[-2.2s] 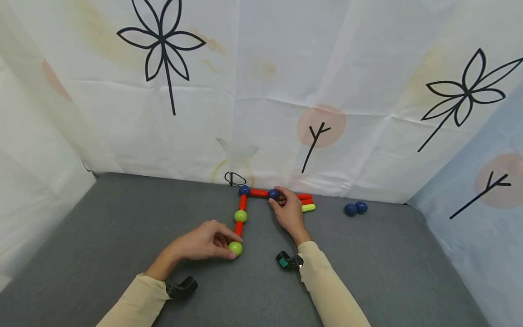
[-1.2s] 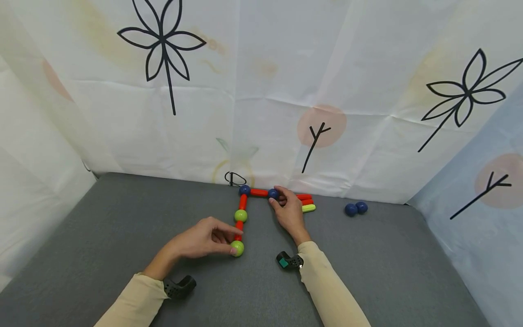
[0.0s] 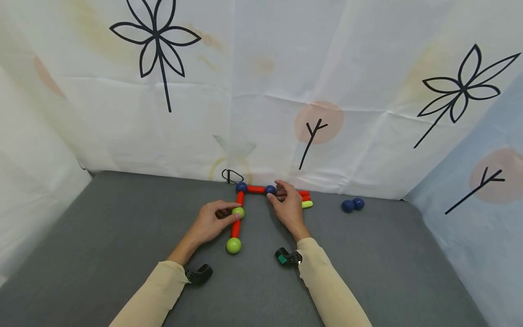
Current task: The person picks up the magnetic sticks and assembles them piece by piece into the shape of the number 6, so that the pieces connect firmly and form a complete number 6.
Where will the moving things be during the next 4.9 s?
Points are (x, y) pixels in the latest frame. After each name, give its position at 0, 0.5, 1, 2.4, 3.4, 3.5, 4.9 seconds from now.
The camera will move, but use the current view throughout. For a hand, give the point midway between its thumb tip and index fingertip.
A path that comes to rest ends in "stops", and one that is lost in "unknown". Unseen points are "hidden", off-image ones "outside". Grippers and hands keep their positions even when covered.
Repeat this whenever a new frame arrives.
lime green magnetic stick: (306, 204) (306, 204) (304, 206) (269, 215) (256, 214) stops
right hand: (271, 188) (291, 196) (302, 207) (265, 218) (252, 217) (251, 217) (266, 207)

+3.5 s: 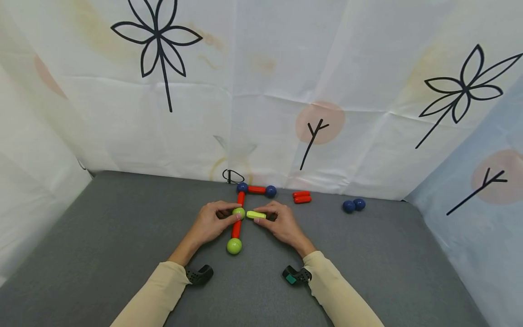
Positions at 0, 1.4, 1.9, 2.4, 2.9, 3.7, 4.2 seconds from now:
dark blue magnetic ball: (360, 204) (360, 204) (360, 204) (360, 204) (360, 204) (360, 198) (321, 203)
right hand: (252, 217) (266, 208) (311, 196) (361, 194) (360, 201) (360, 195) (321, 203)

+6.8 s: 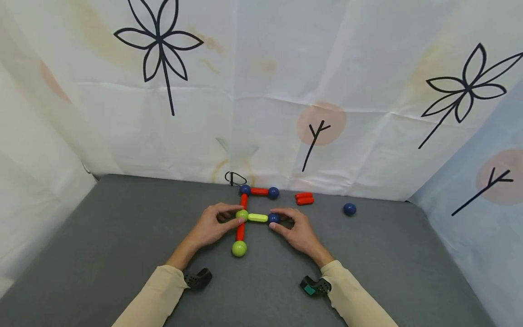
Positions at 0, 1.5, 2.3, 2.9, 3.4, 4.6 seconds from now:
red magnetic stick: (305, 201) (304, 200) (305, 204) (300, 203) (271, 233) (257, 248)
left hand: (242, 216) (242, 248) stops
right hand: (269, 220) (301, 202) (303, 206) (296, 205) (267, 235) (285, 228)

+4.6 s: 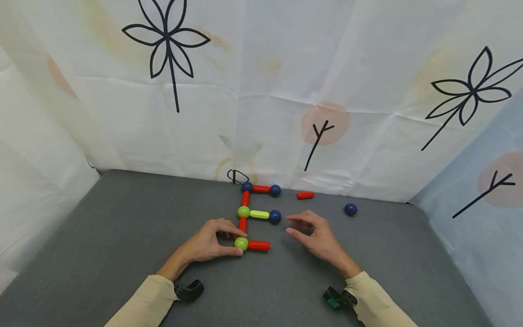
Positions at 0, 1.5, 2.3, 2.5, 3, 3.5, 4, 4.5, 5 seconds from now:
dark blue magnetic ball: (351, 209) (351, 209) (321, 210) (299, 222) (278, 244) stops
right hand: (287, 226) (350, 208) (318, 211) (297, 224) (275, 245) (273, 248) (299, 208) (301, 200) (301, 203)

